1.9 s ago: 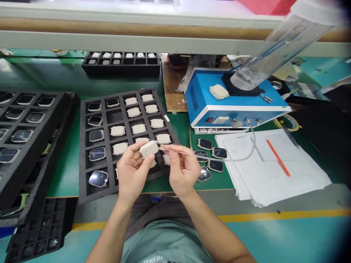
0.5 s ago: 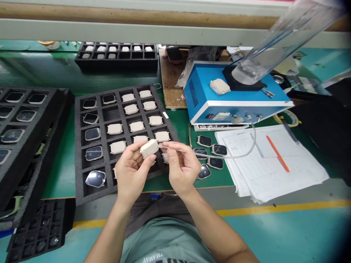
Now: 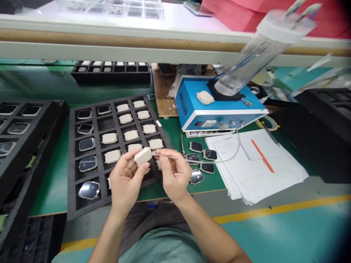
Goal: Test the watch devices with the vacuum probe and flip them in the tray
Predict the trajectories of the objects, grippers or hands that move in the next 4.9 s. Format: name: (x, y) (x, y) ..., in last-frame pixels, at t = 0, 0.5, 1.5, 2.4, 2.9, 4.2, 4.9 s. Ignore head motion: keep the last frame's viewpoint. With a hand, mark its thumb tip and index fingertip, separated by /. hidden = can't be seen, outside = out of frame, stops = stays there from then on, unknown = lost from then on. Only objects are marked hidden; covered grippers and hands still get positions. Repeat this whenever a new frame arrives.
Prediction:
beige square watch device: (143, 156) (143, 155) (143, 155) (143, 156) (143, 155) (145, 155) (105, 125)
left hand: (151, 162)/(140, 151) (151, 161)/(140, 149) (150, 161)/(138, 150) (150, 161)/(138, 150) (150, 161)/(138, 150) (148, 162)/(138, 152) (102, 119)/(106, 116)

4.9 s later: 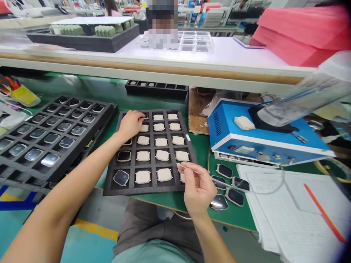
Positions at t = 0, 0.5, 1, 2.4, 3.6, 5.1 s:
beige square watch device with dark screen: (142, 116) (164, 136) (182, 160) (182, 158) (188, 157) (174, 164)
vacuum probe with clear tube: (188, 169) (201, 166) (195, 164) (196, 164) (208, 164) (193, 172)
left hand: (143, 120)/(146, 119) (161, 134)/(162, 130) (179, 164)/(179, 159) (179, 166)/(180, 158) (180, 163)/(177, 155) (170, 161)/(173, 155)
right hand: (187, 170)/(184, 167) (193, 167)/(190, 163) (193, 169)/(190, 165) (193, 168)/(190, 164) (193, 164)/(188, 161) (182, 166)/(175, 167)

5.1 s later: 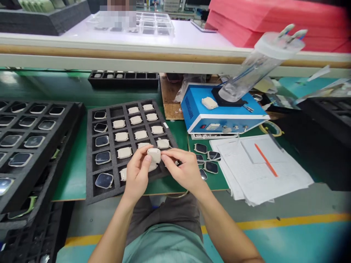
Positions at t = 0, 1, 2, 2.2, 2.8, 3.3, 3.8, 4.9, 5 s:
beige square watch device with dark screen: (154, 155) (93, 156) (106, 158) (108, 159) (116, 150) (135, 163) (140, 164) (136, 157) (136, 156)
vacuum probe with clear tube: (172, 158) (157, 145) (161, 145) (161, 145) (161, 145) (161, 145) (161, 145) (161, 145) (172, 147)
left hand: (152, 153)/(153, 147) (96, 147)/(100, 143) (128, 156)/(126, 154) (131, 158)/(129, 155) (123, 148)/(120, 146) (135, 153)/(138, 155) (143, 157)/(143, 157) (150, 157)/(141, 155) (152, 157)/(141, 153)
right hand: (164, 156)/(157, 157) (158, 139)/(158, 145) (138, 158)/(133, 158) (138, 159)/(132, 160) (158, 156)/(156, 158) (149, 169)/(145, 170) (147, 170)/(143, 171) (238, 150)/(242, 155) (233, 148)/(232, 153)

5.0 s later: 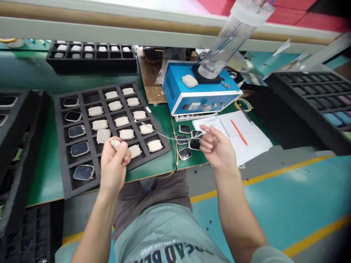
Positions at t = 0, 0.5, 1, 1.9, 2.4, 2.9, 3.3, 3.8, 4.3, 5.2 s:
beige square watch device with dark screen: (116, 145) (133, 135) (134, 135) stops
vacuum probe with clear tube: (152, 129) (145, 127) (151, 130) stops
left hand: (133, 143)/(121, 142) (136, 137)/(128, 128) (138, 138)/(132, 132) (142, 139)/(136, 132) (142, 140)/(136, 132) (142, 139)/(137, 132) (142, 140)/(136, 131) (140, 139)/(133, 131) (140, 138)/(133, 131) (138, 136)/(130, 130)
right hand: (210, 125)/(210, 130) (150, 129)/(152, 128) (151, 131)/(152, 129) (154, 130)/(151, 129) (155, 130)/(151, 129) (154, 130)/(151, 129) (153, 131)/(150, 129) (152, 127)/(147, 127) stops

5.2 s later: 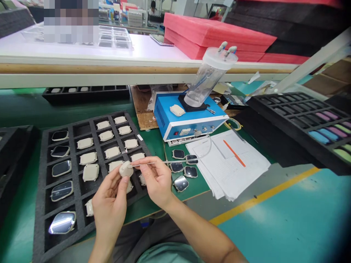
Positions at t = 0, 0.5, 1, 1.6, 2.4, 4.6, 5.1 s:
beige square watch device with dark screen: (126, 169) (116, 177) (107, 188) (106, 191) (110, 188) hidden hidden
beige square watch device: (90, 172) (90, 172) (90, 172) (90, 172) (90, 172) (90, 172) (86, 183)
vacuum probe with clear tube: (142, 164) (138, 166) (138, 166) (138, 166) (138, 166) (138, 166) (153, 176)
thin orange stick tool: (234, 153) (233, 147) (236, 147) (137, 182) (143, 178) (233, 151) (230, 158)
left hand: (127, 173)/(120, 164) (130, 176)/(115, 170) (98, 180)/(114, 173) (98, 180)/(114, 180) (100, 179)/(117, 177) unknown
right hand: (140, 164)/(135, 163) (235, 153)/(236, 153) (225, 159)/(219, 156) (146, 183)/(142, 185) (150, 181)/(146, 182) (245, 151)/(241, 148) (153, 169)/(147, 167)

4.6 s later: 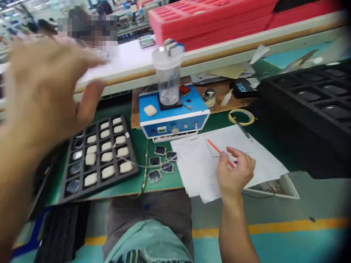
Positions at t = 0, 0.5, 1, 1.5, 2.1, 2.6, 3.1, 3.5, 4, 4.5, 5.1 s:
beige square watch device: (90, 159) (89, 165) (89, 170) (91, 168) (94, 169) (93, 170) (97, 168) (100, 167) (108, 166) stops
vacuum probe with clear tube: (123, 158) (130, 167) (118, 158) hidden hidden hidden (125, 166) (113, 163) (121, 164) stops
right hand: (226, 154)/(227, 150) (125, 162)/(124, 160) (110, 154)/(113, 155) (98, 168)/(104, 167) (99, 171)/(103, 164) (107, 166)/(119, 153) (145, 161)/(151, 161) (111, 165)/(115, 163) (120, 165)/(119, 164) stops

